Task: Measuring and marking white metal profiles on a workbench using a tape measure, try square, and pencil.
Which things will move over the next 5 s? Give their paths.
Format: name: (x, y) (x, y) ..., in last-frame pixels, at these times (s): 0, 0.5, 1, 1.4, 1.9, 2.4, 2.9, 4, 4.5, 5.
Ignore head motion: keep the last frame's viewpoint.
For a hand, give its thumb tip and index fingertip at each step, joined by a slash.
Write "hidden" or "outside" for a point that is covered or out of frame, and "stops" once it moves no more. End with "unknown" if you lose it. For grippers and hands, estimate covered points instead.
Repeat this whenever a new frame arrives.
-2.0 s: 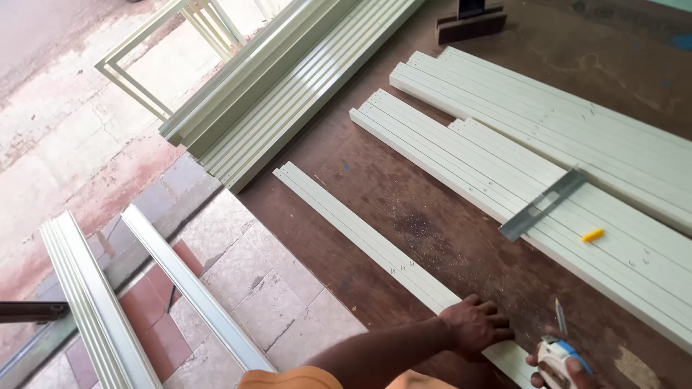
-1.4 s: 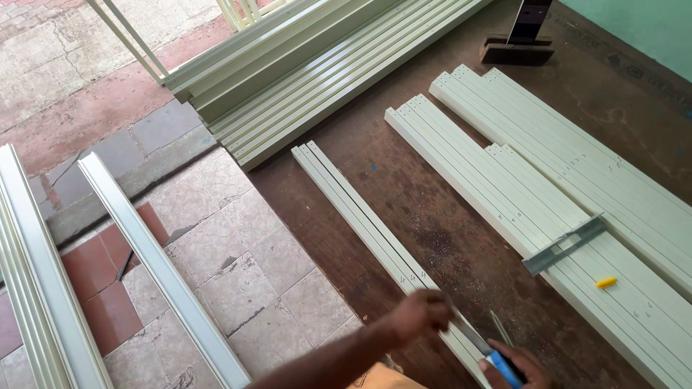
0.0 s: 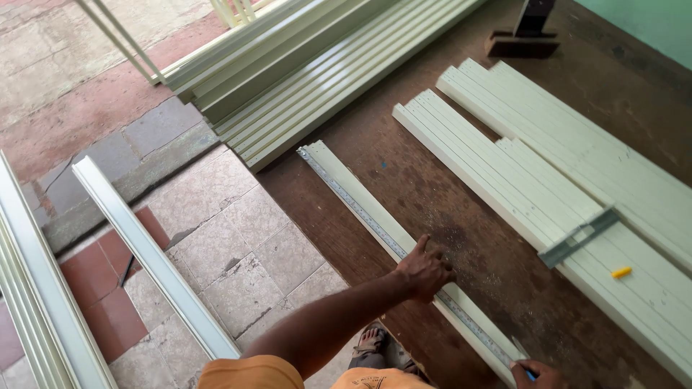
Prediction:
white and blue tape measure: (527, 374) outside outside outside outside outside outside hidden hidden outside
yellow pencil: (520, 349) outside outside outside outside outside outside hidden hidden outside
left hand: (433, 296)/(454, 278) (426, 296)/(454, 275) (410, 275)/(438, 259) (409, 278)/(430, 262) (401, 277)/(424, 262) (412, 303)/(441, 273) (450, 368)/(479, 344) outside/(507, 357) (465, 382)/(506, 358) (462, 373)/(499, 346)
right hand: (514, 362)/(518, 364) outside outside outside outside outside outside unknown

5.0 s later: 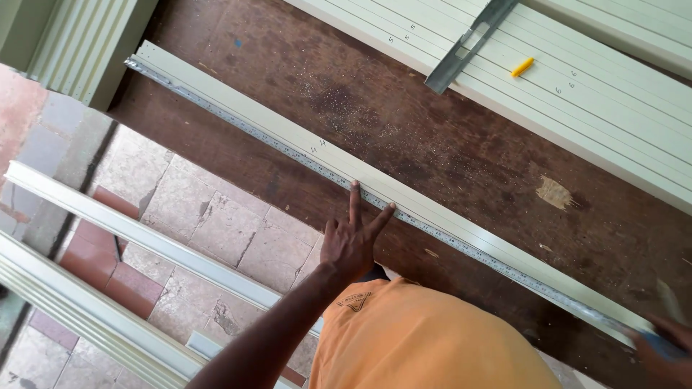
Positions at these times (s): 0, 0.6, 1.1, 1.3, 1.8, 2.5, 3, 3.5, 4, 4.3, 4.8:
white and blue tape measure: (662, 346) (418, 215) (412, 224) (412, 224) (412, 224) (412, 224) (412, 224) (409, 223) (463, 167) (483, 145) (483, 145)
yellow pencil: (670, 303) (417, 176) (422, 175) (413, 184) (414, 186) (415, 188) (415, 189) (416, 235) (467, 178) (607, 249) outside
bundle of three white metal profiles: (395, 194) (395, 194) (395, 194) (395, 194) (395, 194) (395, 194) (395, 194) (395, 194) (395, 194) (395, 194) (439, 211)
left hand: (361, 238)/(392, 202) (370, 233)/(393, 206) (368, 232)/(394, 204) (367, 232)/(393, 201) (370, 231)/(391, 201) (370, 230)/(392, 200) (370, 231)/(392, 200) (374, 240)/(387, 204) (360, 214)/(378, 176) (380, 206)/(408, 175) (398, 210)/(422, 177)
right hand: (604, 324)/(621, 309) (396, 204)/(396, 175) (408, 171)/(409, 175) (395, 187)/(390, 185) (392, 195)/(394, 194) (393, 196)/(396, 196) (392, 197)/(394, 195) (402, 235)/(400, 206) (441, 169)/(449, 147) (590, 220)/(633, 200) outside

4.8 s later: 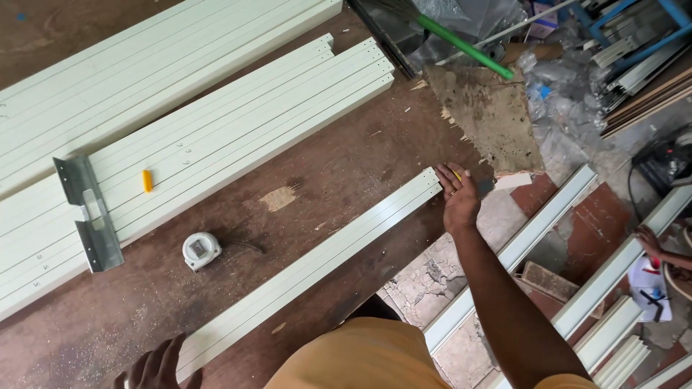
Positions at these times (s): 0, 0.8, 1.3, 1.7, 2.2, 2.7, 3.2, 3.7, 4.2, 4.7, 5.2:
yellow pencil: (457, 176) (350, 239) (275, 282) (270, 285) (264, 285) (264, 285) (262, 286) (268, 283) (231, 334) (222, 355) (215, 348)
grey metal try square: (89, 214) (89, 214) (89, 214) (114, 260) (150, 312) (169, 296) stops
bundle of three white metal profiles: (232, 321) (256, 303) (219, 322) (186, 339) (186, 336) (201, 327) (201, 325) (203, 323) (182, 337) stops
left hand: (201, 372)/(180, 334) (232, 339)/(213, 311) (157, 305)/(121, 296) (103, 315)/(66, 290) outside/(115, 338) (176, 372)/(164, 336) (180, 366)/(172, 337) stops
right hand: (469, 171)/(451, 163) (364, 215)/(361, 190) (277, 298)/(253, 276) (271, 298)/(245, 273) (265, 306)/(241, 277) (266, 305)/(242, 278) (264, 306)/(240, 278) (267, 300)/(246, 275) (212, 335)/(204, 318) (207, 357)/(212, 354) (197, 353)/(198, 346)

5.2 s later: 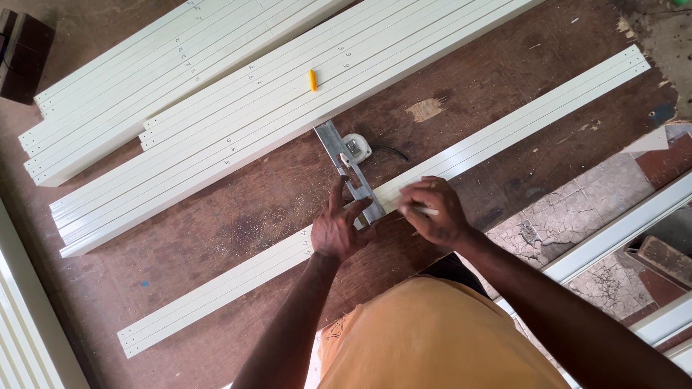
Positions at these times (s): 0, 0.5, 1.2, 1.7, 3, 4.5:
yellow pencil: (419, 209) (400, 204) (384, 167) (364, 3) (298, 15) (346, 142)
grey metal try square: (349, 172) (352, 172) (338, 217) (352, 231) hidden (338, 226)
bundle of three white metal profiles: (378, 200) (378, 200) (366, 211) (326, 76) (290, 73) (268, 59)
bundle of three white metal profiles: (289, 123) (289, 123) (289, 123) (289, 123) (360, 145) (315, 161)
stack of six white metal profiles: (296, 78) (296, 78) (296, 78) (296, 78) (343, 109) (322, 115)
left hand: (374, 228)/(367, 200) (374, 228)/(369, 200) (370, 270)/(362, 256) (368, 259)/(356, 242) (341, 104)/(313, 84) (346, 237)/(332, 239)
right hand: (404, 210)/(401, 207) (393, 206)/(390, 202) (404, 212)/(384, 178) (379, 69)/(359, 25) (331, 61)/(309, 28) (362, 170)/(339, 149)

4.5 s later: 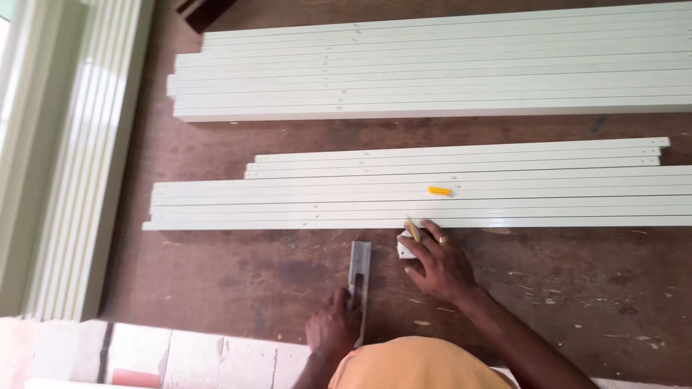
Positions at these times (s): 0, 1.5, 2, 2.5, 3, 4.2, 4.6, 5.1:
white and blue tape measure: (408, 244) (408, 288) (414, 286) (435, 321) (344, 312) (305, 302) (417, 307) (366, 289)
yellow pencil: (414, 232) (419, 269) (437, 267) (488, 317) (389, 290) (305, 262) (456, 249) (354, 268)
grey metal try square: (359, 286) (397, 166) (381, 165) stops
bundle of three white metal profiles: (378, 215) (378, 215) (385, 218) (364, 259) (355, 265) stops
left hand: (356, 308)/(344, 299) (361, 178)/(373, 166) (389, 246)/(392, 214) (362, 289)/(372, 256) (336, 315)/(344, 288) (262, 294)/(260, 295) (101, 273)/(100, 269) (271, 312)/(276, 266)
right hand: (411, 267)/(403, 235) (409, 306)/(410, 274) (415, 307)/(421, 272) (419, 329)/(451, 303) (346, 333)/(357, 290) (295, 308)/(308, 283) (451, 280)/(458, 274) (354, 294)/(368, 287)

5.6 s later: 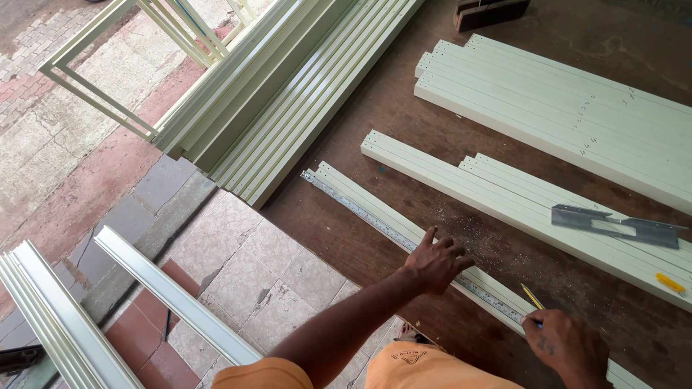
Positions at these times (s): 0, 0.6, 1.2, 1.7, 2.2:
white and blue tape measure: (537, 324) (542, 323) outside outside outside
yellow pencil: (532, 297) (538, 295) outside outside outside
left hand: (448, 283)/(474, 260) (450, 286)/(476, 257) (437, 260)/(461, 241) unknown
right hand: (525, 324)/(534, 326) (530, 323)/(539, 324) outside outside outside

